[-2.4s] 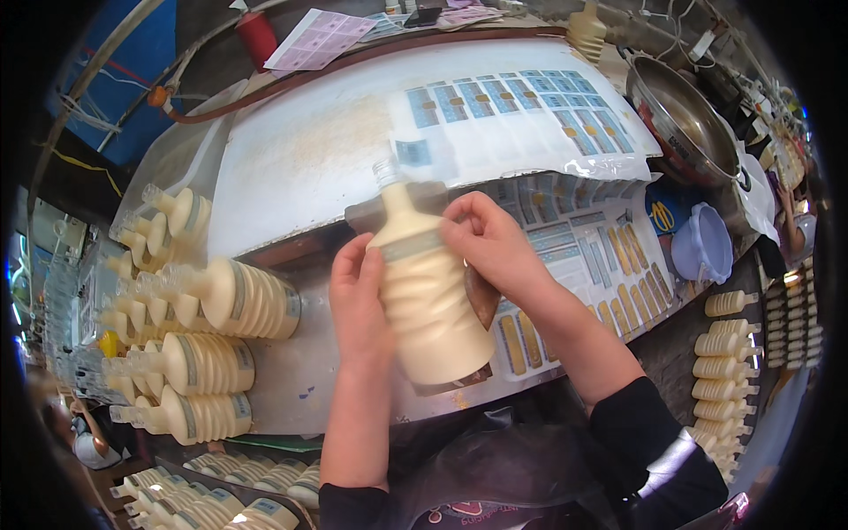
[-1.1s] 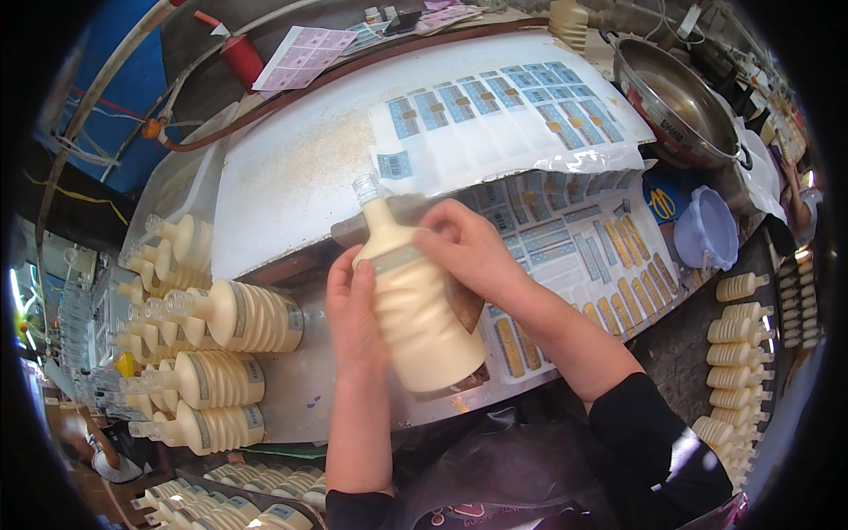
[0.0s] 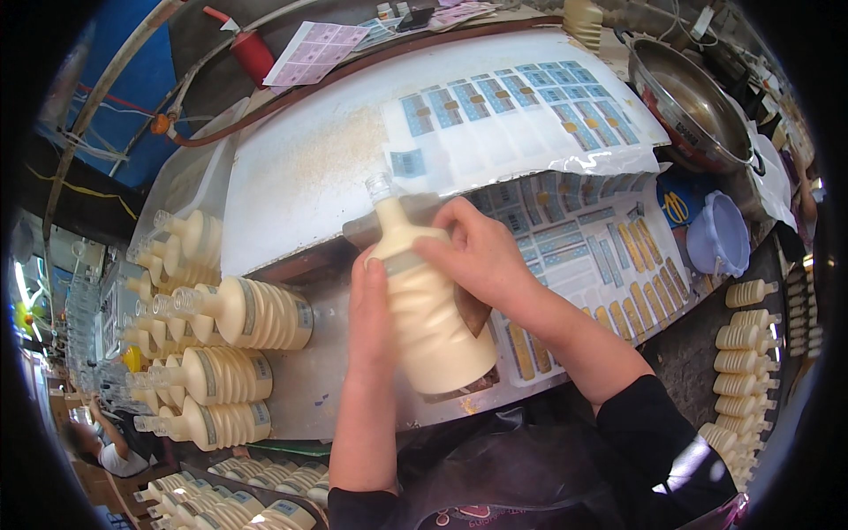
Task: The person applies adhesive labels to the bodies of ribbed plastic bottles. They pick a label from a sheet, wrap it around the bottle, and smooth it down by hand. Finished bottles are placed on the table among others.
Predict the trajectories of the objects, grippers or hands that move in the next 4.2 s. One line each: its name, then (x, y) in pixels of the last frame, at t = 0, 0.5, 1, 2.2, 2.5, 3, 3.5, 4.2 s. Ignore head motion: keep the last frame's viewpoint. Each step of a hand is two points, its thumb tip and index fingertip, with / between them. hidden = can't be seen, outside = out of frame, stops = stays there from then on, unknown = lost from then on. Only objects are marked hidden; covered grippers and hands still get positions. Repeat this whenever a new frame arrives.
brown scraper card: (472, 309) (488, 307) (490, 310) (490, 295) (489, 295) (492, 290) (487, 303) (487, 304)
left hand: (367, 260)/(388, 243) (347, 266)/(378, 250) (371, 281)/(386, 260) (373, 250)/(382, 241) (372, 250)/(382, 243) (372, 261)/(377, 244) (366, 261)/(371, 244) (373, 261)/(375, 246)
right hand: (422, 240)/(443, 234) (452, 246)/(428, 230) (453, 254)/(425, 232) (438, 234)/(440, 230) (437, 233)/(440, 229) (445, 223)/(431, 226) (436, 232)/(425, 232) (435, 239)/(425, 233)

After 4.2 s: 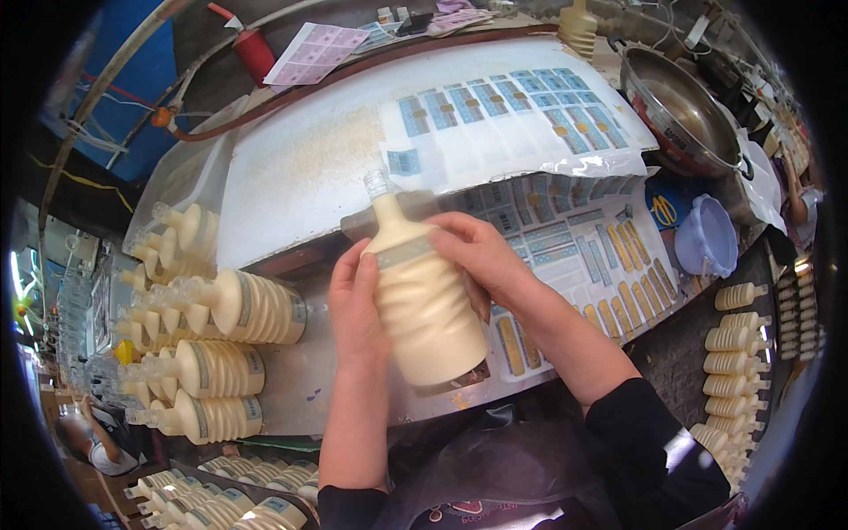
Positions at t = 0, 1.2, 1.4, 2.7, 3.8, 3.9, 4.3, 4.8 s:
cream ribbed bottle: (421, 297) (423, 293) (424, 292) (423, 290) (426, 290) (424, 292) (422, 287) (421, 266)
brown scraper card: (478, 299) (442, 189) (406, 191) (439, 180) (425, 192) (422, 199) (429, 195) hidden
left hand: (368, 256)/(370, 241) (395, 276)/(386, 257) (430, 287)/(395, 256) (435, 307)/(358, 260) (424, 307)/(368, 246) (424, 307)/(363, 249) (427, 304)/(356, 258) (421, 299)/(390, 270)
right hand: (429, 235)/(419, 230) (450, 187)/(451, 156) (423, 189)/(417, 161) (450, 185)/(449, 154) (438, 199)/(438, 168) (443, 198)/(442, 169) (446, 202)/(445, 168) (352, 303)/(344, 300)

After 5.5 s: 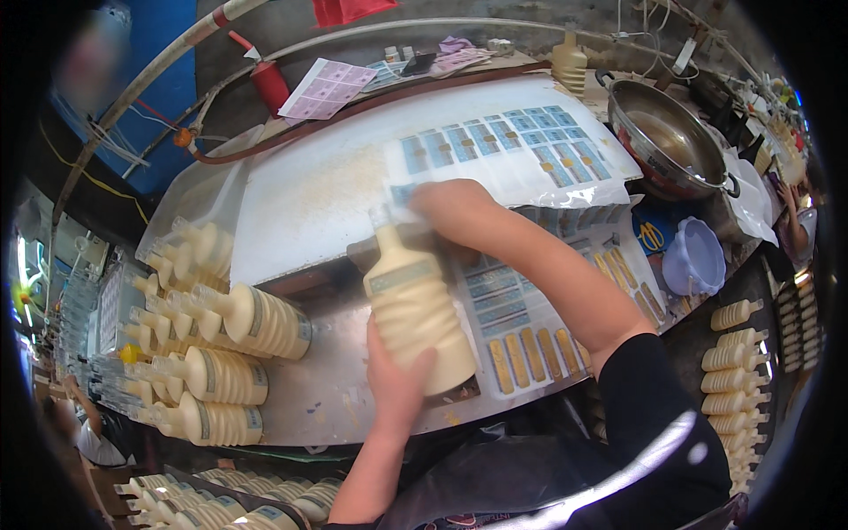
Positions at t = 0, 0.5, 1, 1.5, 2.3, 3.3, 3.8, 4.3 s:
blue square label: (403, 195) (406, 192) (444, 209) (435, 355) stops
left hand: (430, 350)/(379, 311) (432, 347)/(383, 307) (418, 347)/(372, 316) (416, 374)/(387, 344) (420, 370)/(383, 331) stops
right hand: (431, 215)/(424, 211) (434, 205)/(425, 203) (471, 222)/(456, 209) (465, 375)/(459, 368) (452, 366)/(465, 320) (448, 360)/(463, 323) (450, 360)/(462, 324) (454, 355)/(462, 324)

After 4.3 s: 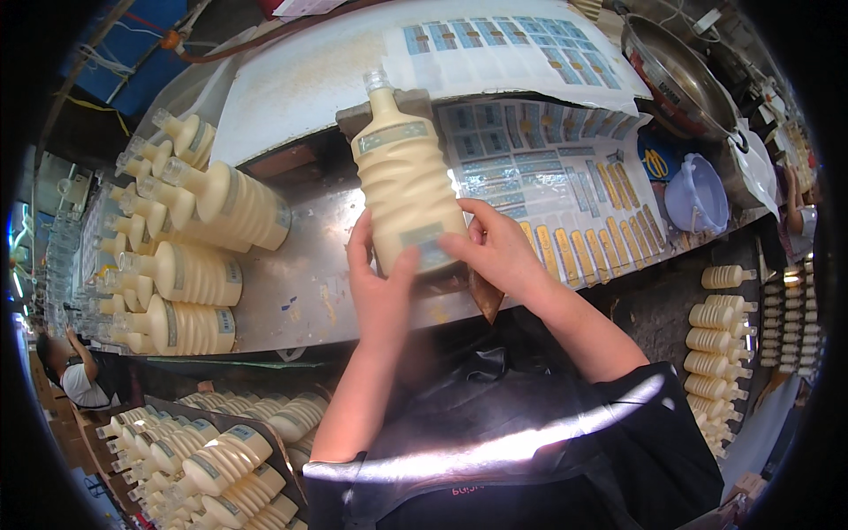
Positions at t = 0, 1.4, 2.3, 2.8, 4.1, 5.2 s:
brown scraper card: (486, 297) (467, 204) (451, 214) (451, 199) (539, 295) hidden
left hand: (412, 250)/(368, 214) (404, 236)/(367, 213) (395, 254)/(362, 222) (402, 252)/(364, 221) (419, 263)/(383, 223) (490, 298)/(501, 284)
right hand: (446, 239)/(455, 211) (478, 219)/(481, 185) (454, 221)/(467, 199) (461, 208)/(458, 191) (513, 227)/(499, 242) (549, 304)/(549, 287)

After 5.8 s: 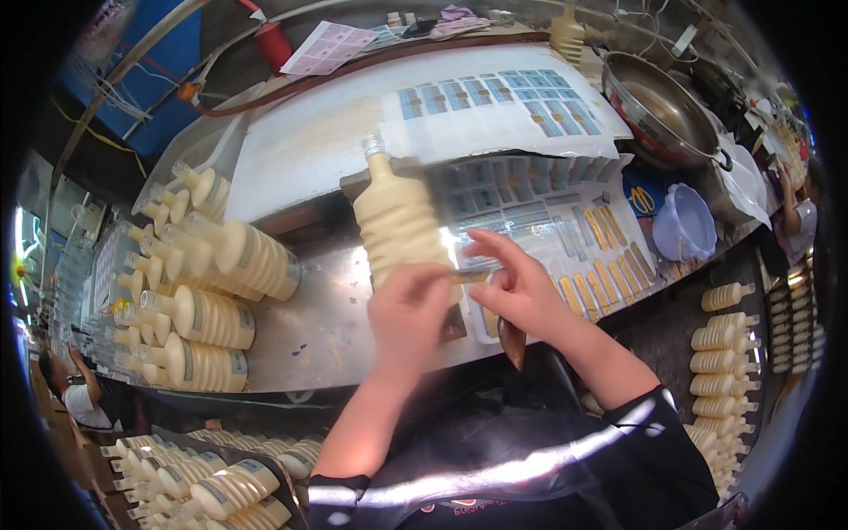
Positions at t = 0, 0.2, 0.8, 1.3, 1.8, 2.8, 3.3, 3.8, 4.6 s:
brown scraper card: (511, 342) (493, 300) (447, 253) (444, 252) (444, 252) (456, 239) (447, 252) stops
gold strip label: (464, 277) (425, 241) (388, 208) (387, 210) (387, 210) (393, 208) stops
left hand: (442, 279)/(441, 270) (397, 239)/(397, 230) (357, 210)/(356, 219) (358, 212)/(355, 220) (357, 212)/(354, 221) (370, 202)/(363, 202) (374, 196)/(370, 199) unknown
right hand: (478, 286)/(468, 249) (445, 248)/(440, 246) (414, 196)/(419, 205) (412, 194)/(418, 206) (411, 195)/(419, 206) (425, 181)/(422, 182) (410, 194)/(405, 189) stops

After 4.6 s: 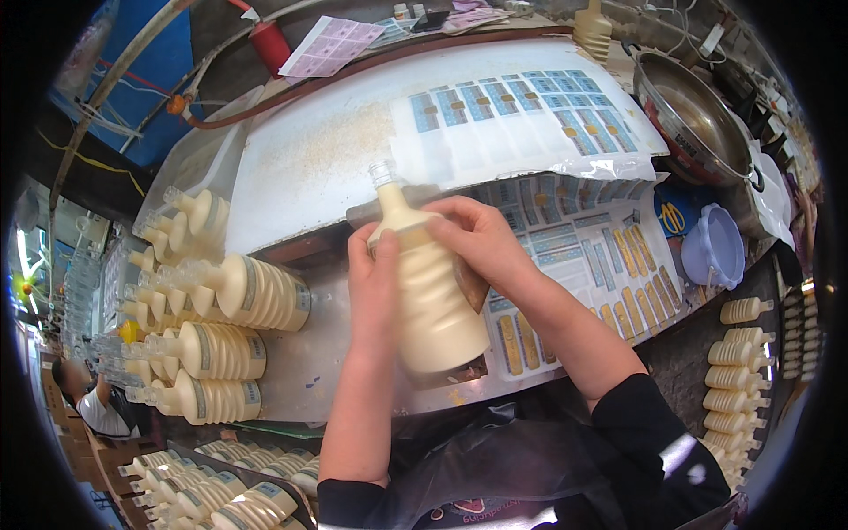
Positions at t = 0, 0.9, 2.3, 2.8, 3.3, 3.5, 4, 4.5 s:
brown scraper card: (473, 285) (470, 284) (477, 278) (472, 282) (473, 282) (494, 283) (493, 296) (466, 288)
left hand: (383, 229)/(386, 227) (384, 229)/(386, 225) (354, 246)/(388, 227) (373, 235)/(381, 229) (364, 242)/(378, 226) (396, 261)/(391, 236) (418, 270)/(391, 236) (382, 239)/(384, 229)
right hand: (430, 224)/(423, 216) (433, 219)/(425, 217) (436, 224)/(436, 216) (428, 232)/(434, 217) (432, 227)/(436, 216) (454, 227)/(447, 224) (445, 245)/(444, 224) (425, 241)/(443, 214)

